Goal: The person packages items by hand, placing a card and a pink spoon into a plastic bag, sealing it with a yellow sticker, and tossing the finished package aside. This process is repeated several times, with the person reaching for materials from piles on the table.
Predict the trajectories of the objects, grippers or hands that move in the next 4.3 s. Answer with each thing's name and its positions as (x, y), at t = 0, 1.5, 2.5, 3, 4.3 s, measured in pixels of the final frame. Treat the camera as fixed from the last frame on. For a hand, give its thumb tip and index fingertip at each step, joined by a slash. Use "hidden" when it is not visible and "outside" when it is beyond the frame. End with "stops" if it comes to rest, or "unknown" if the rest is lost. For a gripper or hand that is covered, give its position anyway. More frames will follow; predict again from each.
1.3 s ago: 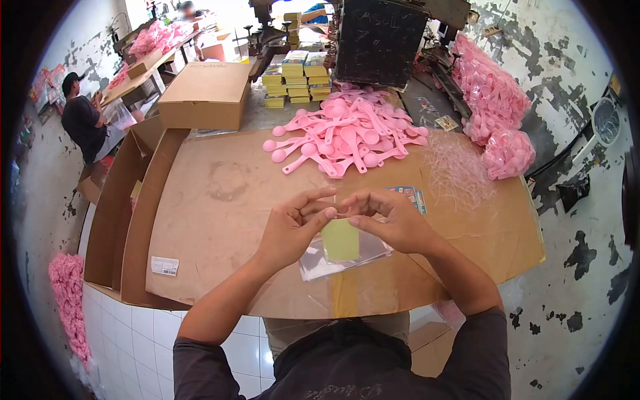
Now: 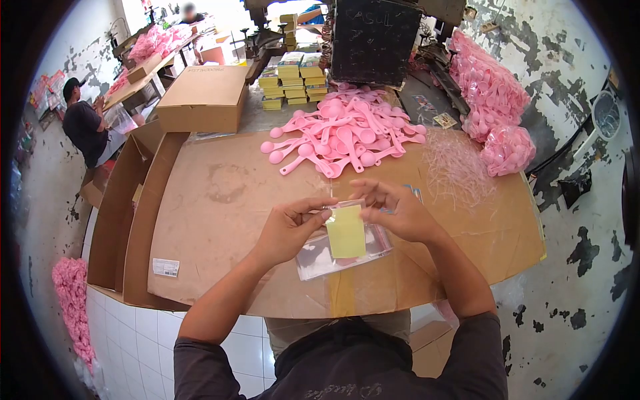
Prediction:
clear plastic bag: hidden (338, 208) (321, 220) (319, 236) (323, 240)
blue picture card with yellow back: hidden (384, 192) (370, 209) (371, 190) (330, 230)
left hand: (328, 215)/(335, 203) (334, 221)/(323, 193) (317, 200)/(318, 197) (328, 209)/(331, 213) (333, 215)/(336, 214)
right hand: (360, 212)/(353, 199) (391, 194)/(394, 180) (369, 213)/(365, 205) (382, 188)/(381, 173) (382, 150)/(379, 138)

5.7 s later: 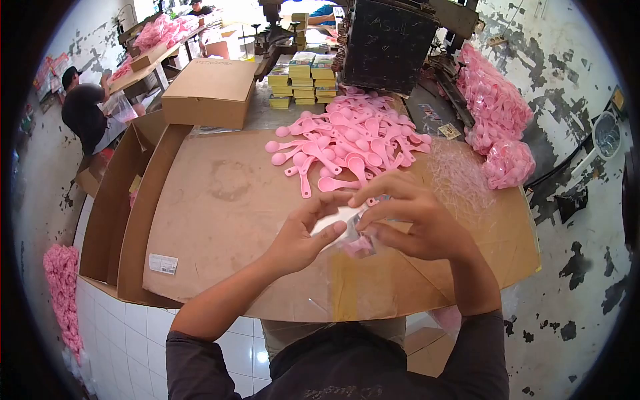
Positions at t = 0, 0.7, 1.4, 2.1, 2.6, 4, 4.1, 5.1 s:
clear plastic bag: (355, 241) (347, 254) (346, 244) (358, 238) (360, 241) hidden hidden hidden
blue picture card with yellow back: (358, 242) (348, 259) (346, 246) (358, 238) (360, 243) hidden hidden hidden
pink plastic spoon: (354, 245) (336, 280) (342, 268) (358, 260) (358, 268) hidden hidden hidden
clear plastic bag: hidden hidden hidden hidden hidden (336, 224) (337, 224) (324, 243)
left hand: (344, 223)/(352, 197) (342, 234)/(348, 208) (339, 223)/(345, 198) (344, 221)/(349, 209) (342, 233)/(353, 218) (327, 212)/(319, 195) (327, 212)/(320, 197) (340, 214)/(340, 217)
right hand: (375, 229)/(366, 224) (358, 217)/(354, 203) (485, 173)/(480, 157) (372, 219)/(365, 211) (381, 218)/(371, 215) (403, 204)/(406, 187) (406, 200)/(410, 186) (396, 199)/(393, 190)

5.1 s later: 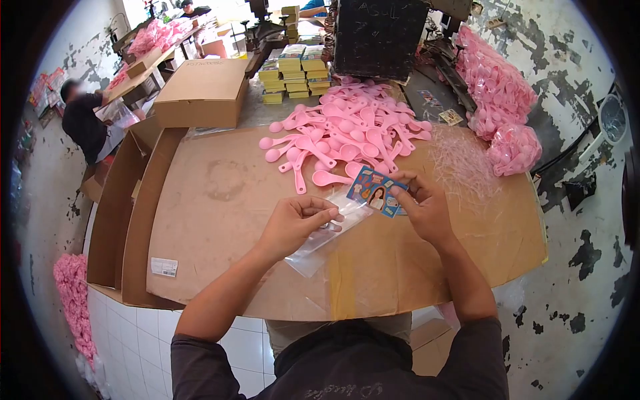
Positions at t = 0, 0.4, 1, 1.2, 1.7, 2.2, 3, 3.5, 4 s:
clear plastic bag: (318, 241) (324, 255) (322, 243) (319, 237) (324, 246) (327, 259) (343, 251) (341, 262) (339, 245)
blue picture card with yellow back: (376, 192) (356, 228) (327, 231) (323, 230) (328, 242) (333, 262) (342, 255) (341, 266) (339, 248)
pink plastic spoon: (355, 171) (355, 171) (357, 176) (351, 179) (365, 218) (326, 254) (335, 284) (325, 289) (338, 275)
left hand: (333, 209)/(335, 213) (346, 230)/(349, 226) (332, 213)/(336, 210) (328, 211)/(331, 203) (337, 224)/(343, 218) (337, 237)/(351, 230) (339, 230)/(352, 209) (342, 235)/(344, 210) (331, 220)/(339, 194)
right hand: (392, 191)/(388, 182) (368, 215)/(365, 203) (365, 185)/(372, 179) (365, 188)/(365, 182) (380, 214)/(372, 209) (376, 215)/(343, 201) (360, 212)/(353, 199) (348, 217)/(345, 210) (483, 167)/(480, 149)

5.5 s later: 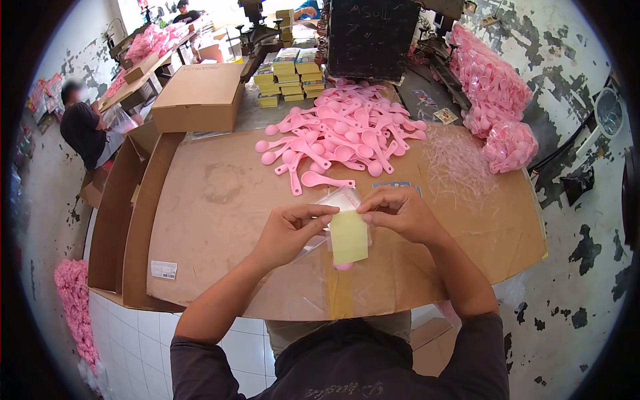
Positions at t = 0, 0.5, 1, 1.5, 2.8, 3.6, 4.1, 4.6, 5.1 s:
clear plastic bag: (349, 237) (339, 223) (126, 180) hidden hidden hidden hidden hidden hidden
blue picture card with yellow back: (349, 237) (340, 223) hidden hidden hidden hidden hidden hidden hidden
pink plastic spoon: (344, 265) (338, 254) (126, 186) hidden hidden hidden hidden hidden hidden
clear plastic bag: hidden hidden (318, 225) (322, 221) (315, 251) (304, 235) (322, 249) (327, 240) (328, 252)
blue picture card with yellow back: (391, 186) (391, 186) (392, 196) (371, 207) (340, 218) (303, 227) (325, 249) (331, 240) (323, 259)
pink plastic spoon: (325, 180) (325, 180) (325, 180) (325, 180) (325, 180) (353, 183) (329, 239) (347, 236) (332, 265)
left hand: (327, 218)/(335, 211) (329, 219)/(334, 199) (274, 180)/(272, 166) (318, 207)/(315, 199) (335, 228)/(335, 200) (313, 207)/(313, 190) (333, 225)/(341, 211) (320, 231)/(329, 192) (333, 229)/(339, 201)
right hand: (368, 216)/(359, 210) (360, 222)/(348, 200) (406, 195)/(405, 180) (385, 206)/(378, 198) (360, 212)/(360, 198) (364, 185)/(358, 179) (347, 218)/(321, 190) (352, 222)/(350, 214) (348, 205)/(345, 192)

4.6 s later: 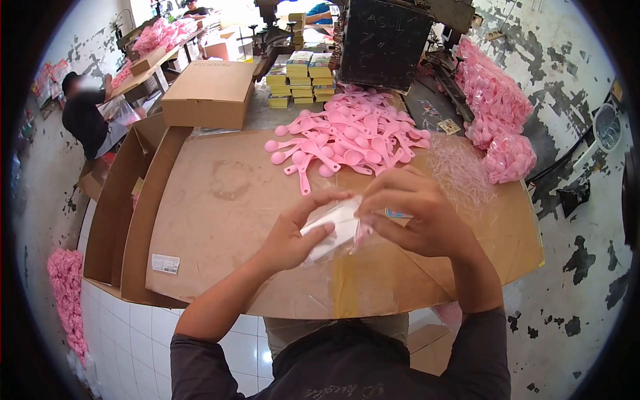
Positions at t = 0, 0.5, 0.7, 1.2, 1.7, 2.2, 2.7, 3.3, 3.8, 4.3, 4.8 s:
clear plastic bag: (348, 235) (348, 247) (342, 245) (339, 250) (341, 239) (356, 231) (360, 234) (359, 238) (353, 223) (147, 160) hidden
blue picture card with yellow back: (358, 233) (348, 251) (343, 249) (340, 252) (340, 241) (355, 232) (359, 236) (358, 238) (353, 224) (148, 163) hidden
pink plastic spoon: (363, 233) (348, 260) (342, 271) (349, 264) (355, 258) (359, 252) (363, 257) (363, 264) (362, 251) (144, 137) hidden
left hand: (334, 229)/(344, 192) (347, 227)/(353, 201) (341, 221)/(345, 199) (343, 227)/(345, 202) (335, 209)/(338, 199) (339, 214)/(343, 202) (332, 222)/(344, 213) (340, 221)/(346, 215) (338, 212)/(339, 195) (221, 159)/(231, 143) (343, 226)/(341, 216)
right hand: (369, 219)/(368, 212) (364, 205)/(362, 191) (359, 211)/(355, 197) (384, 186)/(387, 179) (474, 175)/(473, 153) (367, 219)/(359, 208) (375, 214)/(367, 210) (373, 216)/(367, 213) (366, 226)/(357, 216) (419, 195)/(418, 177) (416, 196)/(418, 188)

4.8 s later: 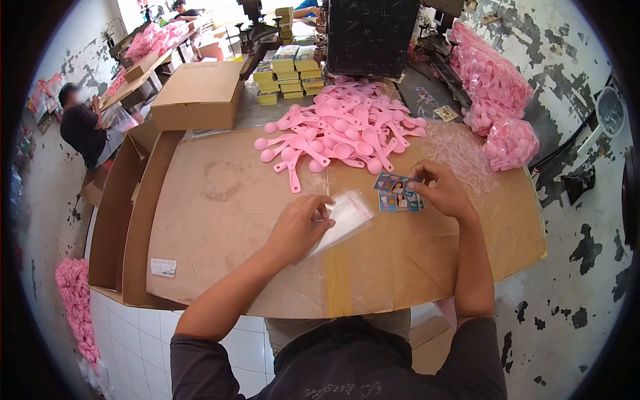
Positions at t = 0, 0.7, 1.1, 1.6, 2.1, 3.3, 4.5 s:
clear plastic bag: (336, 222) (339, 259) (333, 253) (319, 245) (320, 249) (316, 237) (332, 233)
blue picture card with yellow back: (396, 184) (363, 209) (379, 190) (372, 196) (371, 183) (303, 227) (301, 251)
left hand: (333, 223)/(331, 212) (347, 244)/(341, 230) (343, 236)/(337, 232) (326, 216)/(333, 211) (332, 217)/(333, 220) (322, 208)/(324, 208) (320, 221)/(333, 200)
right hand: (410, 189)/(412, 180) (373, 210)/(371, 204) (390, 192)/(389, 187) (379, 196)/(377, 183) (386, 187)/(387, 172) (382, 151)/(383, 145) (350, 215)/(348, 209)

